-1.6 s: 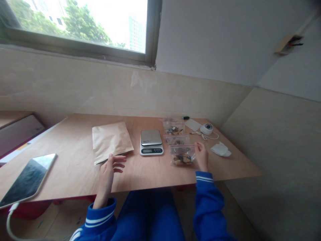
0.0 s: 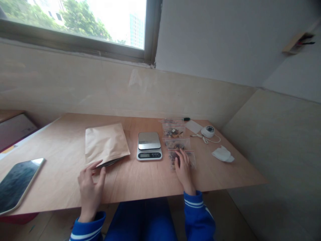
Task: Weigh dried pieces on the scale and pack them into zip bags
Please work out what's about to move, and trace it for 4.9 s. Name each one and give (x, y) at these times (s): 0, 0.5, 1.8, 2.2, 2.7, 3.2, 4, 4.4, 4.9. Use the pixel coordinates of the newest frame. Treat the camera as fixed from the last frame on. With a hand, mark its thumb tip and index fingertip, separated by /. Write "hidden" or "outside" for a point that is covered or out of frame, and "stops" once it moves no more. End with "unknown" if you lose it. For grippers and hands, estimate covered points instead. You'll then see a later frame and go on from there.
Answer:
clear zip bag with red seal: (180, 160) (180, 160) (180, 160) (180, 160) (180, 160) (180, 161) (178, 167) (136, 173) (134, 180)
brown paper pouch with red label: (106, 145) (107, 141) (105, 137) stops
left hand: (104, 168)/(101, 162) (97, 161)/(99, 156) (108, 155)/(91, 148) (109, 158)/(95, 150) unknown
right hand: (177, 159)/(175, 152) (178, 158)/(175, 152) (167, 162)/(163, 157) (164, 161)/(159, 155) (168, 160)/(161, 153) (184, 157)/(182, 150) (185, 161)/(184, 164) (156, 171)/(153, 173) (150, 173)/(151, 169)

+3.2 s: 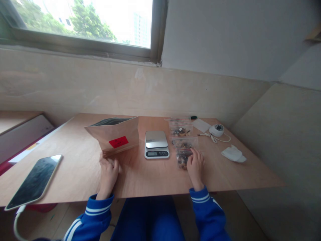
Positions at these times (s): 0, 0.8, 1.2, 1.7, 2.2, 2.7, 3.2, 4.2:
clear zip bag with red seal: (189, 159) (186, 166) (148, 171) (145, 177) (143, 179) (147, 178) (127, 178) (148, 181)
right hand: (191, 156)/(190, 149) (193, 160)/(192, 163) (165, 169)/(162, 171) (159, 171)/(159, 167) (157, 170)/(156, 170) (153, 168)/(150, 170) (138, 179)/(138, 186) (165, 160)/(165, 162)

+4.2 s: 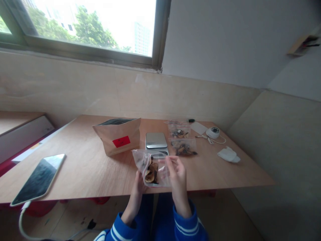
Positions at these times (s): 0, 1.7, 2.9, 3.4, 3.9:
clear zip bag with red seal: (153, 169) (136, 155) stops
bunch of dried pieces: hidden hidden (122, 110) (114, 125) hidden
left hand: (139, 170)/(148, 166) (133, 156)/(133, 151) (133, 154)/(138, 152) stops

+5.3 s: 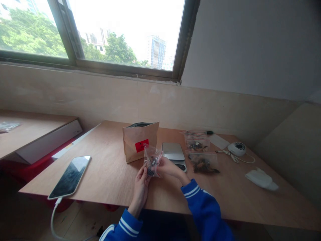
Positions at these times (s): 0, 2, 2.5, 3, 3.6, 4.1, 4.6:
bunch of dried pieces: (155, 162) (149, 123) (148, 129) hidden hidden hidden hidden
right hand: (151, 170)/(148, 161) (147, 124)/(144, 121) (143, 130)/(142, 124) (137, 129)/(142, 126) (162, 141)/(158, 143) (151, 178)/(146, 166) (150, 178)/(147, 171)

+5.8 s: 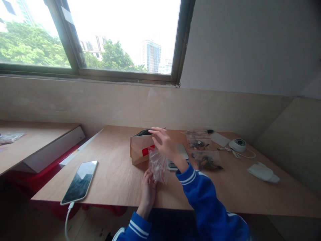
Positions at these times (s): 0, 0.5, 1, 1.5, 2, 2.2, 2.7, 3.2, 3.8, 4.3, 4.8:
clear zip bag with red seal: (158, 165) (164, 171) (154, 182) (123, 175) (124, 170) stops
clear zip bag with red seal: (207, 161) (207, 161) (207, 161) (207, 161) (209, 157) (203, 161) (166, 172) (167, 173) (189, 175) (170, 172) (158, 167)
left hand: (153, 172)/(152, 169) (155, 177)/(155, 174) (147, 176)/(146, 177) (117, 170)/(112, 166) (120, 165)/(116, 164) (129, 165)/(128, 162) (168, 175)/(165, 184) (172, 179)/(170, 188) (166, 194)/(165, 205) (161, 173)/(162, 167) (152, 167)/(151, 159)
right hand: (155, 137)/(148, 133) (169, 167)/(168, 166) (166, 176)/(164, 171) (209, 154)/(209, 151) (221, 157)/(221, 160) (210, 159)/(209, 163) (166, 177)/(167, 183) (172, 176)/(175, 182) (198, 167)/(197, 170) (183, 163)/(184, 162) (159, 169)/(155, 160)

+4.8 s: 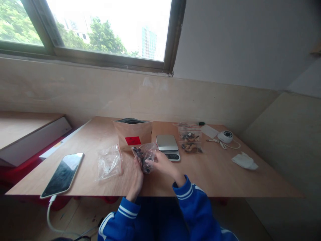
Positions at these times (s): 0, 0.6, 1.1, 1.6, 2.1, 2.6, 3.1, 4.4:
dark dried piece: hidden hidden hidden (150, 142) (135, 123) hidden hidden hidden
right hand: (146, 160)/(143, 152) (142, 164)/(140, 150) (146, 156)/(143, 154) (152, 141)/(150, 140) (135, 121)/(131, 122) (136, 128)/(130, 123) (166, 171)/(160, 165) (150, 170)/(144, 162)

